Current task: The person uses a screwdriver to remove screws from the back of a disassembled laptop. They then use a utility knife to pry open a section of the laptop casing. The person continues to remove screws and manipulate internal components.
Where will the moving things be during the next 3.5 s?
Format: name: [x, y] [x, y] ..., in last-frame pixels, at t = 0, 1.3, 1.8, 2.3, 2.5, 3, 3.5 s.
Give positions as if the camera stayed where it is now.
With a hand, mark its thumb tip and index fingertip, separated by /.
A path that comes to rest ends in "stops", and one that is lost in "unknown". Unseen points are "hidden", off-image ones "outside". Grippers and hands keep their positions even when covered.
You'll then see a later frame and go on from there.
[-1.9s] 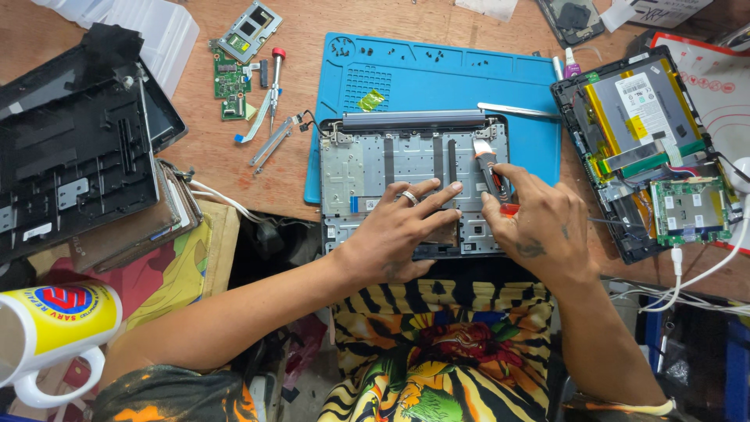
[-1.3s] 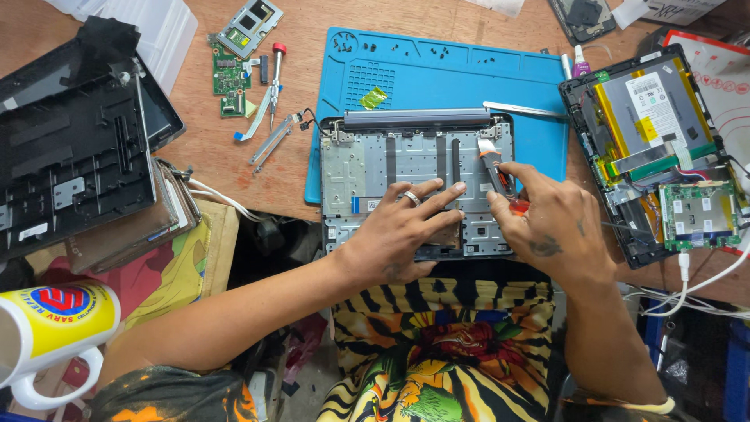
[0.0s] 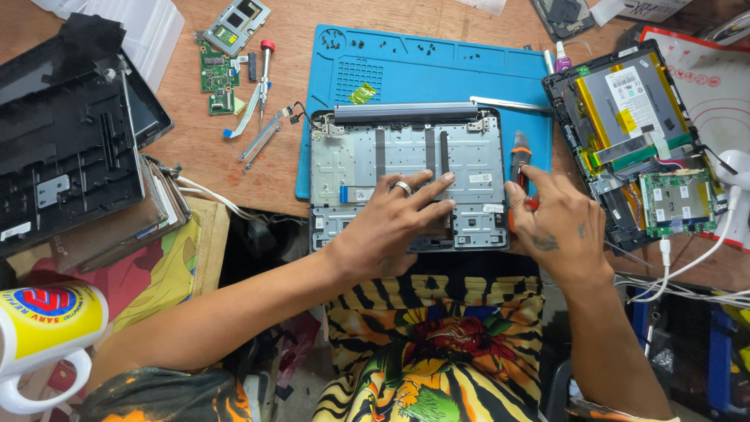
open laptop chassis with keyboard: [408, 178] [423, 149] [427, 148] [423, 150] [423, 149] [427, 136] [436, 75]
orange and black utility knife: [520, 168] [534, 204] stops
long red-handled screwdriver: [530, 204] [586, 229] [592, 228] [590, 233] [590, 237] [612, 250] [647, 262]
left hand: [403, 255]/[450, 202] [434, 193]/[429, 181] [426, 200]/[433, 181] [431, 193]/[435, 179] [429, 194]/[434, 179] [441, 171]/[437, 153] [445, 61]/[436, 50]
right hand: [511, 188]/[526, 167] [537, 199]/[565, 163] [548, 193]/[566, 171] [542, 198]/[568, 168] [543, 202]/[570, 171] [555, 213]/[580, 187] [592, 218]/[613, 195]

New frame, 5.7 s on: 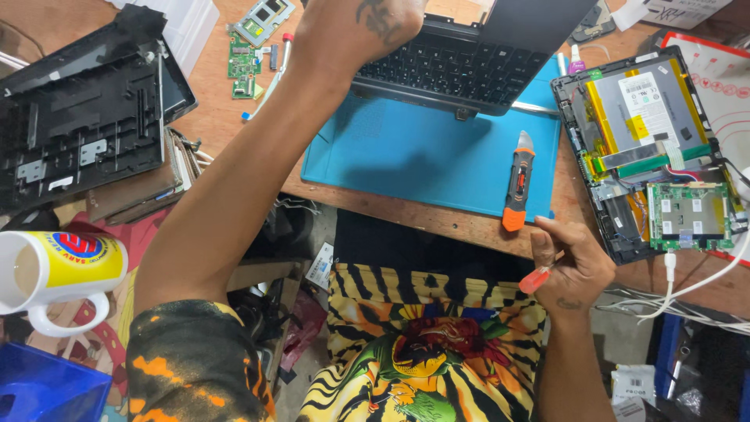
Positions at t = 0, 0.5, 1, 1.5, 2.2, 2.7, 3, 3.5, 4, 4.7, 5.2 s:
open laptop chassis with keyboard: hidden [404, 128] [404, 177] stops
long red-handled screwdriver: [539, 277] [551, 274] [609, 290] [531, 246] [495, 194] [534, 150] [525, 119] [519, 122] [524, 116] [517, 110] [517, 118]
right hand: [533, 227]/[542, 218] [543, 227]/[550, 222] [573, 232]/[577, 228] [522, 228]/[535, 207] [506, 216]/[518, 200] [544, 193]/[547, 166] [541, 164]/[538, 135] [533, 165]/[530, 145] [536, 165]/[533, 148] [524, 162]/[526, 148] [521, 165]/[528, 150]

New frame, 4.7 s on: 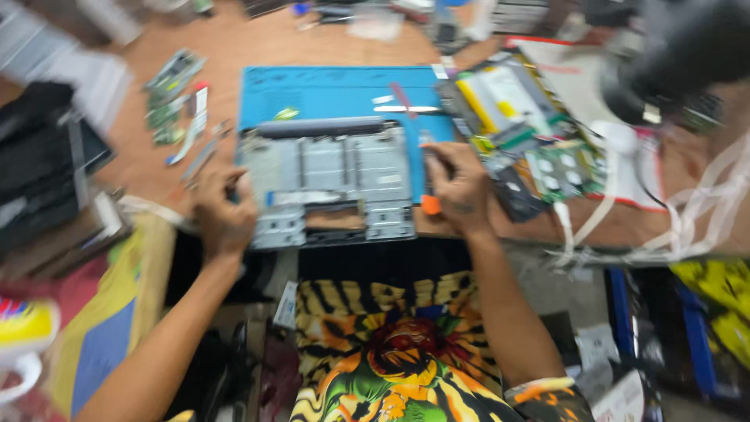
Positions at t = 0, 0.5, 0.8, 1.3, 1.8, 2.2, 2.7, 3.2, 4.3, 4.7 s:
short black cable with connector: [224, 130] [224, 130] [224, 130] [224, 130] [224, 130] [224, 130] [224, 130] [224, 130] [212, 122] [255, 133]
left hand: [242, 180]/[241, 172] [238, 181]/[236, 172] [238, 180]/[233, 170] [242, 148]/[230, 136] [249, 144]/[232, 133] [246, 146]/[233, 132] [246, 146]/[237, 130] [242, 150]/[234, 133] [231, 144]/[224, 129] [258, 138]/[256, 138]
right hand: [429, 158]/[427, 146] [428, 162]/[431, 147] [428, 162]/[430, 147] [424, 162]/[427, 148] [424, 165]/[425, 149] [420, 164]/[422, 148] stops

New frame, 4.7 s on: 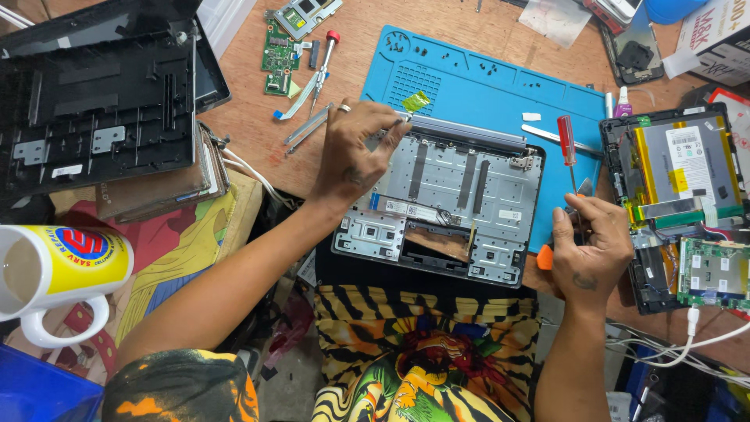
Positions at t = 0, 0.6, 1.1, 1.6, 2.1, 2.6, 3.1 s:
long red-handled screwdriver: [571, 165] [569, 146] [557, 104] [549, 107] stops
short black cable with connector: [404, 120] [418, 144] [408, 146] [408, 146] [403, 144] [411, 143] [411, 142]
left hand: [406, 126]/[401, 124] [407, 149]/[418, 140] [397, 155]/[413, 131] [396, 156]/[405, 132] [398, 152]/[400, 134] [401, 149]/[404, 133] [401, 148]/[400, 141]
right hand: [559, 212]/[568, 201] [568, 198]/[566, 180] [558, 154]/[557, 133] [427, 162]/[423, 128] [412, 158]/[412, 141] [421, 148]/[416, 144] [423, 146]/[415, 145]

